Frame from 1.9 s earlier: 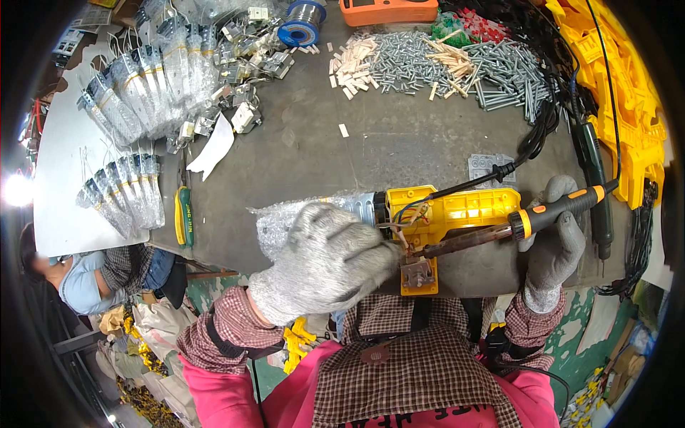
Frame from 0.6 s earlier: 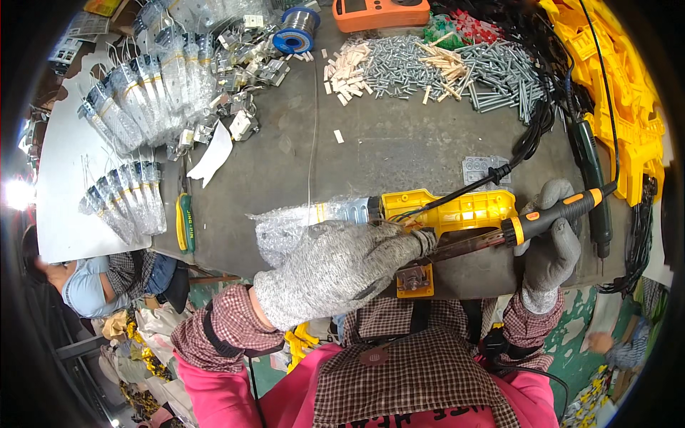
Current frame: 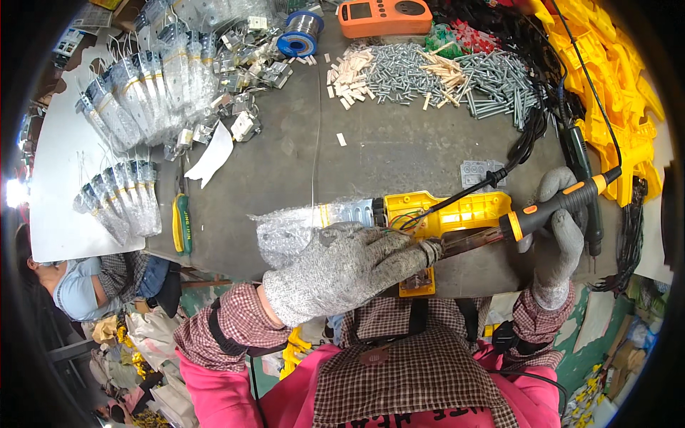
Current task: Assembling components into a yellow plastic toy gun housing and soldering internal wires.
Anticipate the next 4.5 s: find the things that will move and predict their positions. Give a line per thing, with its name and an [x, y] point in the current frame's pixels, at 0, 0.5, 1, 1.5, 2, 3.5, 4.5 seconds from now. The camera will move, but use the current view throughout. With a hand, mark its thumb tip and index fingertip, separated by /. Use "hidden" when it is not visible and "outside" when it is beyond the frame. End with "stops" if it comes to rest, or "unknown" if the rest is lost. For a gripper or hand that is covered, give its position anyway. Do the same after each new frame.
orange and black soldering iron: [514, 225] [516, 228] [538, 223] [551, 59] outside hidden hidden
left hand: [386, 273]/[427, 247] [388, 276]/[433, 250] [385, 278]/[434, 260] [379, 277]/[418, 257] [387, 273]/[430, 250] [372, 275]/[406, 256] [380, 276]/[393, 263]
right hand: [561, 212]/[542, 192] [561, 213]/[544, 194] [579, 207]/[561, 197] [580, 96]/[561, 66] [461, 5]/outside [415, 291]/[409, 262] [413, 290]/[411, 269]

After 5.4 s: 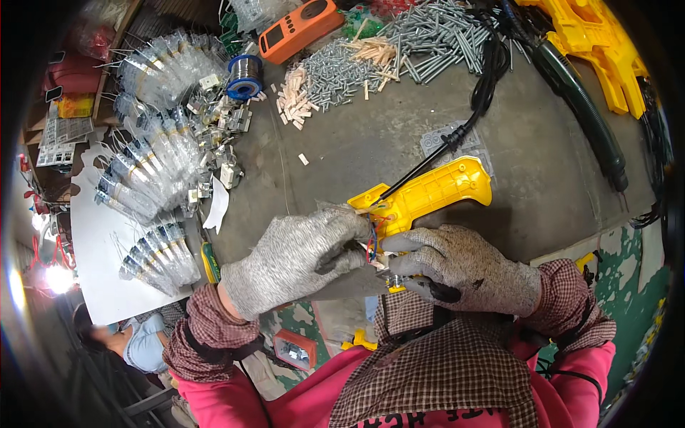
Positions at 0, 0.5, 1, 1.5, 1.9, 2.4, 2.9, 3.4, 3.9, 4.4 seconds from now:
yellow housing with bubble-wrapped metal plate: [375, 209] [375, 209] [375, 209] [375, 209] [375, 209] [379, 212] [377, 218] [389, 204] stops
black bundled power cord: [484, 91] [484, 91] [484, 91] [484, 91] [484, 91] [484, 91] [479, 78] [508, 85] [409, 76] [421, 91]
left hand: [359, 262]/[364, 246] [355, 264]/[359, 252] [355, 266]/[363, 252] [358, 266]/[368, 252] [340, 259]/[352, 220] [358, 230]/[349, 198] [300, 244]/[287, 218] [399, 288]/[405, 244] [391, 283]/[410, 256] [387, 280]/[399, 252]
right hand: [414, 287]/[394, 271] [415, 288]/[393, 273] [417, 286]/[394, 273] [419, 289]/[387, 268] [436, 223]/[401, 185] [393, 213]/[383, 196] [501, 166]/[478, 113] [502, 19]/outside outside [341, 3]/outside

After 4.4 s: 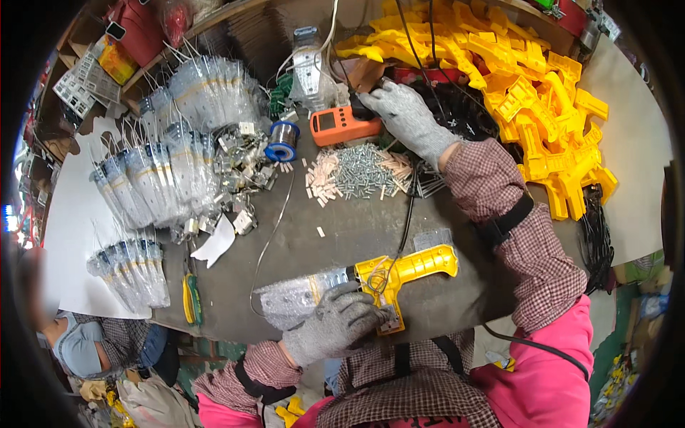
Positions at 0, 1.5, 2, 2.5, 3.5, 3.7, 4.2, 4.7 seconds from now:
black bundled power cord: [412, 198] [405, 198] [418, 192] [418, 178] [486, 196] [487, 203] stops
left hand: [364, 339]/[379, 315] [364, 288]/[390, 291] [345, 314]/[342, 257] [351, 314]/[351, 257] [395, 336]/[398, 277] [425, 319]/[430, 272] [426, 306]/[428, 269] [418, 296]/[426, 271]
right hand: [379, 113]/[366, 100] [375, 114]/[373, 110] [368, 115]/[346, 111] [373, 119]/[355, 111] [464, 244]/[451, 224] [469, 259]/[445, 246] [462, 266]/[451, 255] [467, 266]/[448, 252]

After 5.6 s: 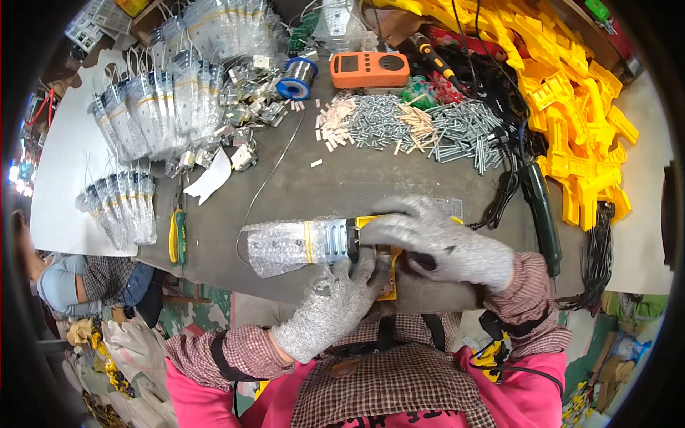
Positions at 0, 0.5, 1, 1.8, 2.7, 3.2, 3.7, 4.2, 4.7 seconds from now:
yellow housing with bubble-wrapped metal plate: [369, 230] [367, 233] [375, 235] [375, 235] [362, 241] [345, 230] [351, 240] stops
yellow housing cover half: hidden hidden hidden [597, 182] [389, 245] [376, 238] [388, 241] stops
small metal thermostat switch: [383, 270] [385, 277] [371, 283] [383, 279] hidden hidden hidden hidden hidden
left hand: [365, 295]/[383, 254] [368, 293]/[382, 259] [366, 308]/[367, 270] [377, 306]/[376, 277] [370, 309]/[368, 292] [363, 305]/[373, 262] [377, 187]/[373, 161] [361, 134]/[360, 127] [352, 303]/[366, 292]
right hand: [404, 255]/[373, 228] [395, 254]/[369, 238] [433, 233]/[414, 208] [606, 168]/[585, 135] [409, 295]/[397, 209] [410, 252]/[399, 204] [421, 197]/[420, 184] [384, 109]/[381, 101] [406, 290]/[404, 274]

